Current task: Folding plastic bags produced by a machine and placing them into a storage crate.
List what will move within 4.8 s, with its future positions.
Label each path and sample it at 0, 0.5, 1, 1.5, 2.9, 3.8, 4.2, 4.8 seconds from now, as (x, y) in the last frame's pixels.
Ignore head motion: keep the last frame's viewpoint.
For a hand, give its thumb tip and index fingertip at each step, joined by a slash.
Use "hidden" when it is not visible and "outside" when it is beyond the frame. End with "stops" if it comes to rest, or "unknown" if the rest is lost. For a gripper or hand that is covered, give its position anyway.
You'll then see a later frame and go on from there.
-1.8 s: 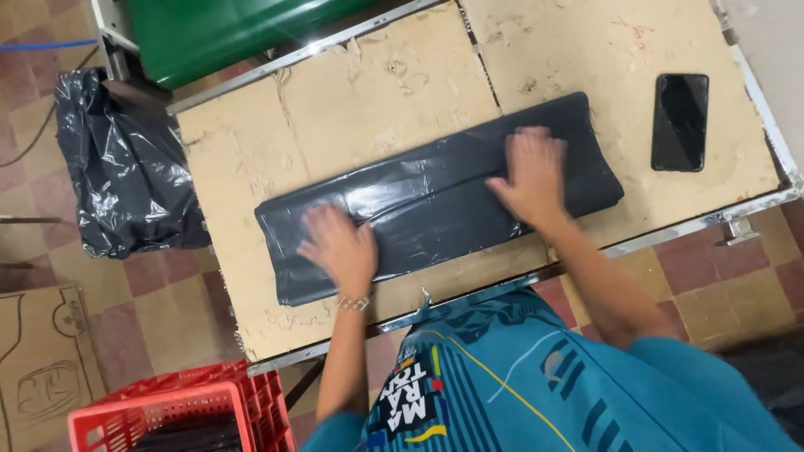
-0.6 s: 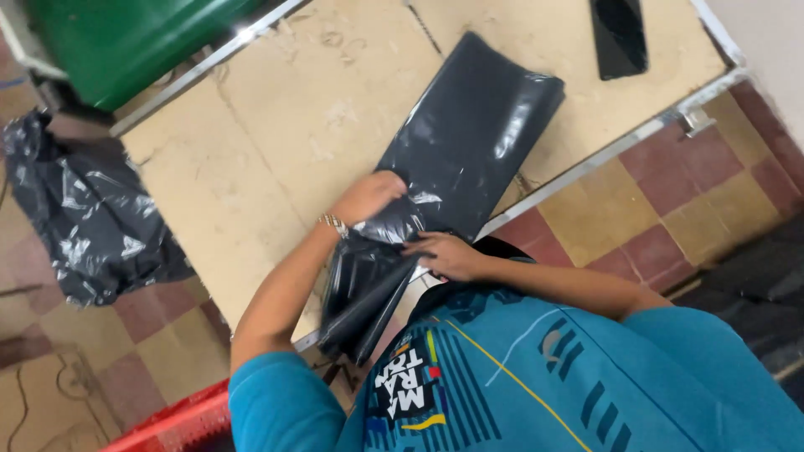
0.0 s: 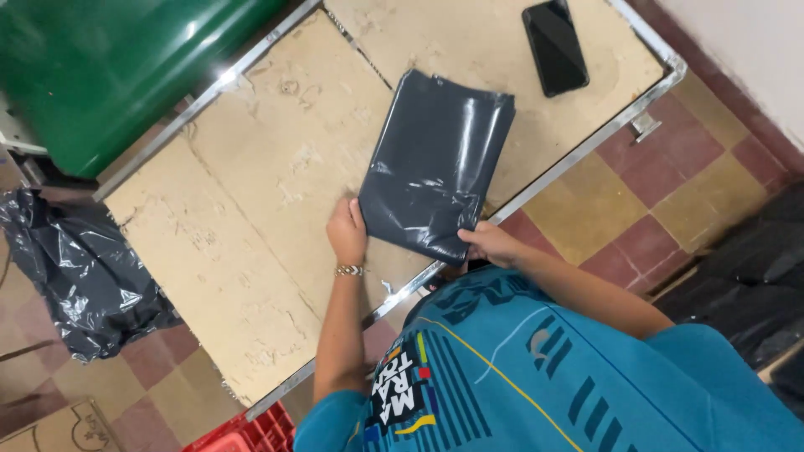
black plastic bag: (437, 166) (444, 167) (427, 220) outside outside outside stops
left hand: (353, 197)/(355, 210) (408, 123)/(384, 110) (403, 241)/(386, 235) outside outside outside outside outside
right hand: (455, 230)/(450, 230) (500, 185)/(498, 175) (468, 177)/(452, 159) (403, 382)/(380, 377) outside outside outside outside

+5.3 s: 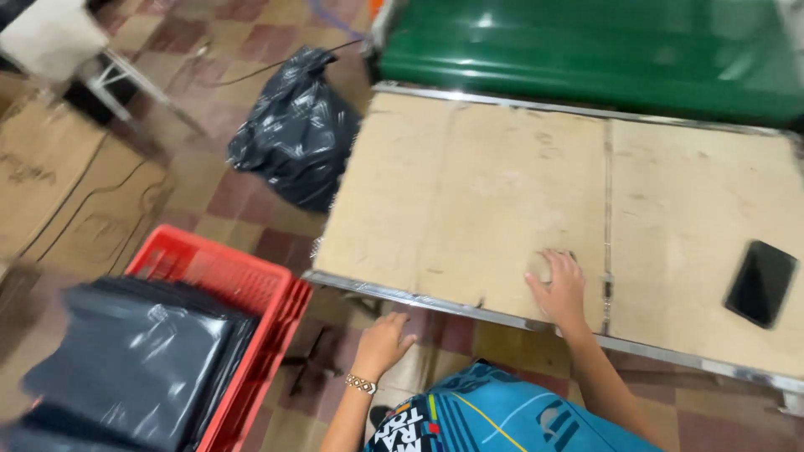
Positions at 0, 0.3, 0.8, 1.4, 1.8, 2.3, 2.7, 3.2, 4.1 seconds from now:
left hand: (414, 338)/(408, 319) (499, 291)/(497, 275) (492, 219)/(490, 211) (493, 220)/(487, 220) (491, 220)/(488, 220) (490, 219)/(487, 220) (490, 218)/(487, 219) (491, 212)/(487, 215) (520, 115)/(515, 120)
right hand: (529, 274)/(544, 254) (613, 266)/(640, 251) (620, 266)/(643, 251) (613, 227)/(636, 215) (597, 224)/(622, 207) stops

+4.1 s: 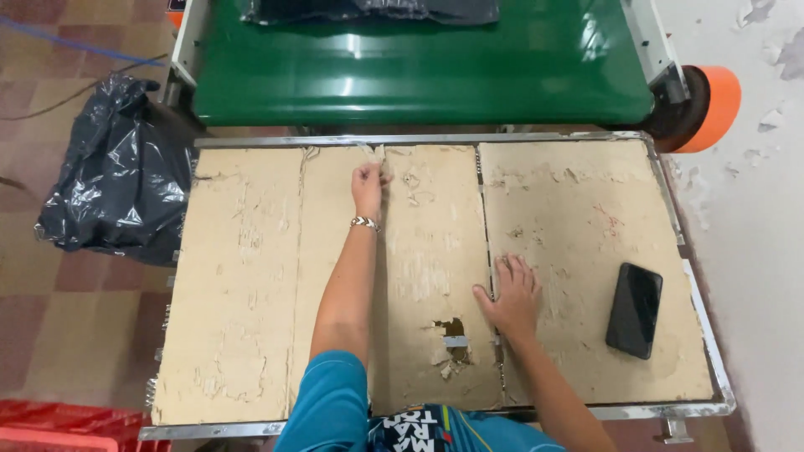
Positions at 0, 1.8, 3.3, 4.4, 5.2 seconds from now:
black plastic bag: (371, 10) (294, 278) (402, 264) (393, 232) (397, 258)
left hand: (379, 163)/(375, 167) (136, 160)/(131, 164) (317, 388)/(299, 369) (340, 198)/(321, 172) (349, 194)/(339, 167)
right hand: (475, 287)/(498, 260) (581, 334)/(570, 331) (501, 372)/(506, 343) (456, 187)/(471, 160) (524, 163)/(533, 149)

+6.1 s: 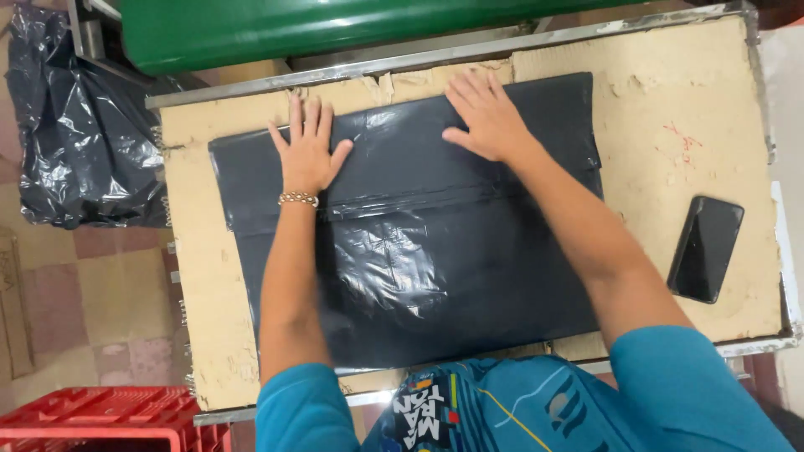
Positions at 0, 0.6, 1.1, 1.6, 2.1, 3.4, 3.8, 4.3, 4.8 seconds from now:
black plastic bag: (415, 226) (426, 228) (436, 286) (434, 276) (441, 282) (440, 270) (459, 330) (523, 269) (526, 272)
left hand: (343, 138)/(324, 101) (238, 145)/(235, 142) (254, 348)/(254, 344) (288, 369)/(285, 366) (415, 330)/(395, 293) (356, 349)/(356, 329) (451, 394)/(431, 379) (420, 283)/(422, 286) (432, 275)/(421, 282)
right hand: (455, 129)/(463, 96) (564, 83)/(560, 74) (633, 270)/(626, 275) (609, 289)/(609, 287) (440, 330)/(448, 280) (414, 341)/(417, 291) (411, 413)/(406, 382) (547, 334)/(512, 320) (523, 346)/(519, 323)

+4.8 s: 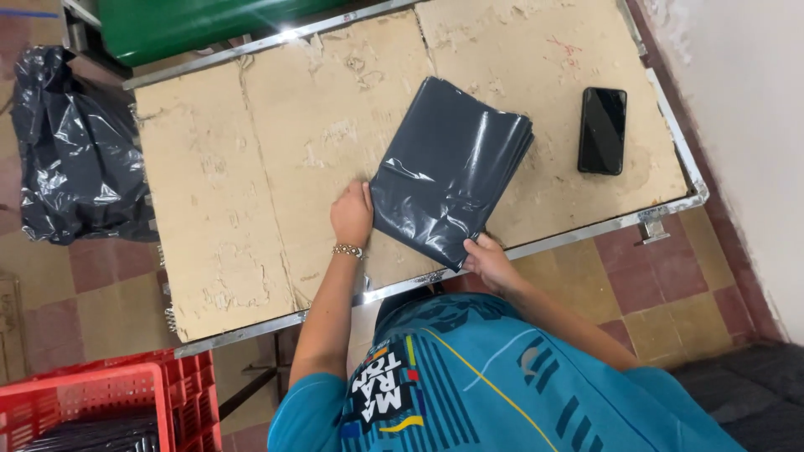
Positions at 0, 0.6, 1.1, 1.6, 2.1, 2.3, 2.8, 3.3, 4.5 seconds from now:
black plastic bag: (450, 171) (436, 177) (389, 241) outside outside outside outside outside outside
left hand: (368, 183)/(362, 195) (395, 154)/(377, 144) (362, 252)/(359, 243) outside outside outside outside outside (240, 363)/(228, 346)
right hand: (462, 240)/(460, 229) (479, 201)/(499, 190) (434, 209)/(439, 198) (116, 439)/(106, 421) outside outside outside outside (384, 244)/(389, 223)

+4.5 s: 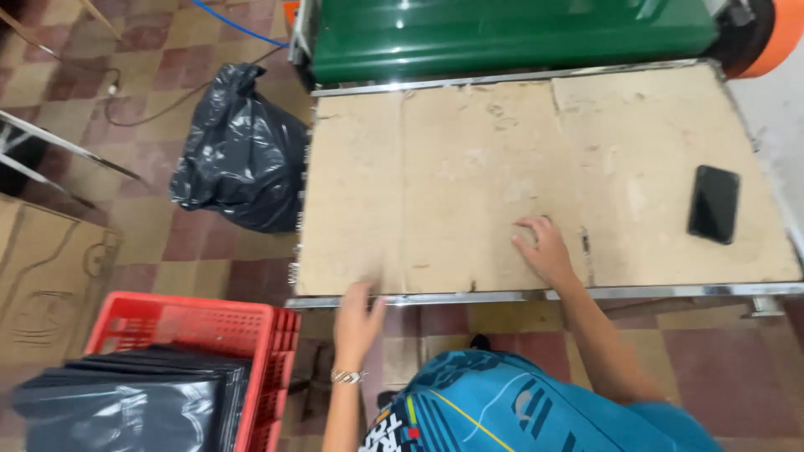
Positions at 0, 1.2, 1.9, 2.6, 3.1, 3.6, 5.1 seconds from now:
left hand: (378, 299)/(370, 283) (467, 209)/(463, 207) (465, 211)/(457, 213) (464, 211)/(458, 212) (463, 205)/(460, 205) (467, 132)/(463, 132) (465, 90)/(470, 80)
right hand: (512, 239)/(517, 224) (700, 191)/(764, 186) (722, 230)/(752, 221) (723, 217)/(726, 219) (755, 219)/(747, 206) (725, 222)/(716, 211) (616, 155)/(599, 157)

